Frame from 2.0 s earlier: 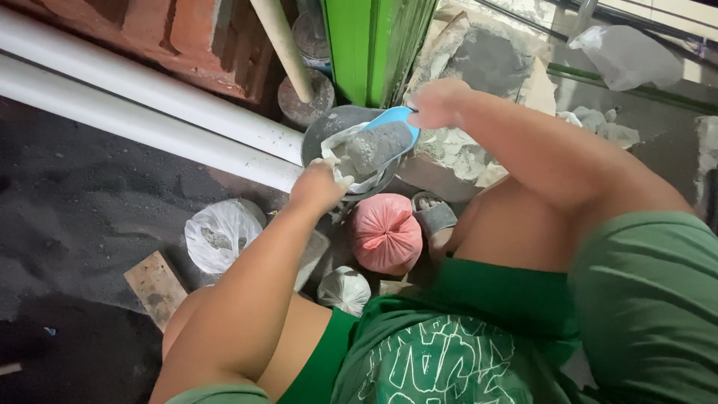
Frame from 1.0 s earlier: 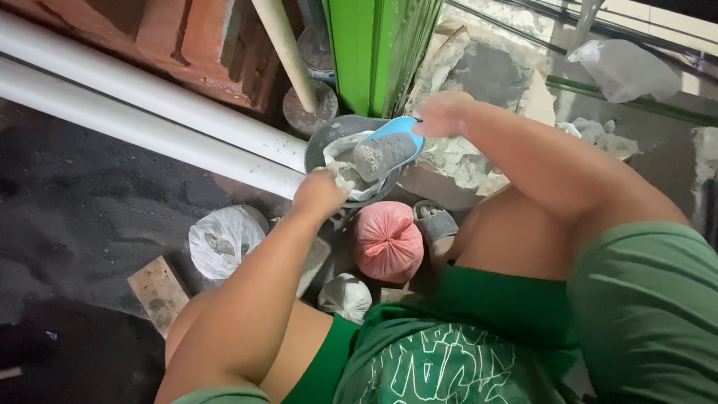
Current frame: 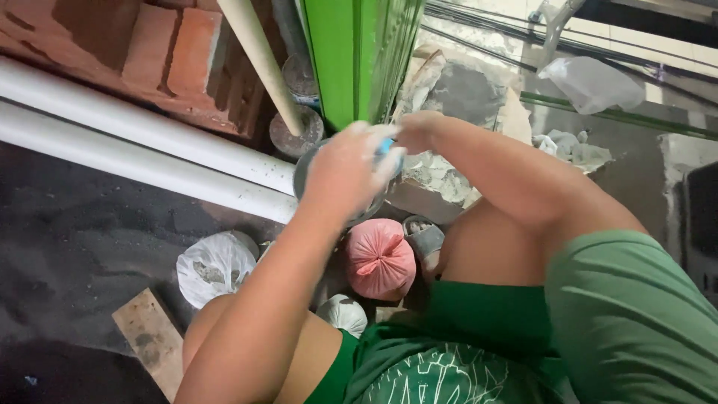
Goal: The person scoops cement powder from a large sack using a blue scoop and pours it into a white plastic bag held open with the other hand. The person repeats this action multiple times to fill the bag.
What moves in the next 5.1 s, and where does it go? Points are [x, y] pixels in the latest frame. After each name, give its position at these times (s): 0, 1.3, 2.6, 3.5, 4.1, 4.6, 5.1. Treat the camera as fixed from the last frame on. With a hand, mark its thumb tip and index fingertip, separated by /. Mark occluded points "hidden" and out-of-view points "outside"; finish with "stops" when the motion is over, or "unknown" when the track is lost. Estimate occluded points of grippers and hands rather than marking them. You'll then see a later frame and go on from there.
blue plastic scoop: [385, 147] [375, 161] [366, 170] [359, 168] [372, 158] [378, 158] [372, 159]
left hand: [391, 157]/[391, 132] [338, 195]/[324, 187] [317, 199]/[314, 190] [342, 190]/[324, 187] [341, 183]/[327, 179] stops
right hand: [393, 143]/[412, 145] [395, 139]/[415, 139] [384, 157]/[402, 158] [377, 157]/[395, 163] [393, 140]/[406, 141] [401, 140]/[415, 136] [398, 139]/[416, 142]

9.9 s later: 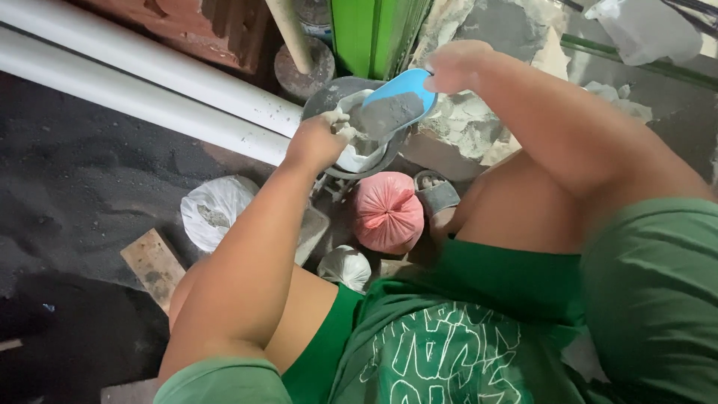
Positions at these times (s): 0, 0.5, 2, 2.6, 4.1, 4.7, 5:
left hand: [350, 131]/[347, 120] [349, 131]/[345, 118] [353, 132]/[347, 135] stops

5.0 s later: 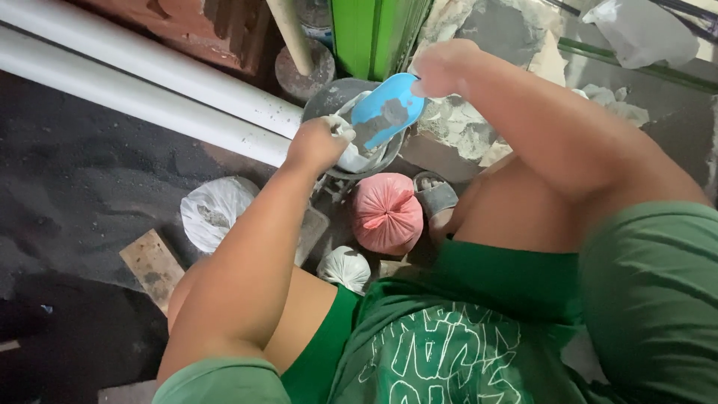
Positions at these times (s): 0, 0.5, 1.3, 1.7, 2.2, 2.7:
blue plastic scoop: [388, 109] [385, 106] [377, 121] [376, 99] [373, 110] [369, 88]
white plastic bag of cement: [359, 146] [362, 145] [358, 145] [365, 138] [359, 139] [363, 132]
left hand: [349, 135]/[349, 138] [350, 135]/[350, 137] [341, 130]/[344, 129] [340, 123]/[337, 118] [331, 114]/[326, 112] [333, 117]/[332, 114]
right hand: [419, 82]/[437, 84] [417, 79]/[433, 83] [411, 99]/[418, 112] [424, 86]/[409, 101] [423, 99]/[411, 114] [426, 80]/[411, 82]

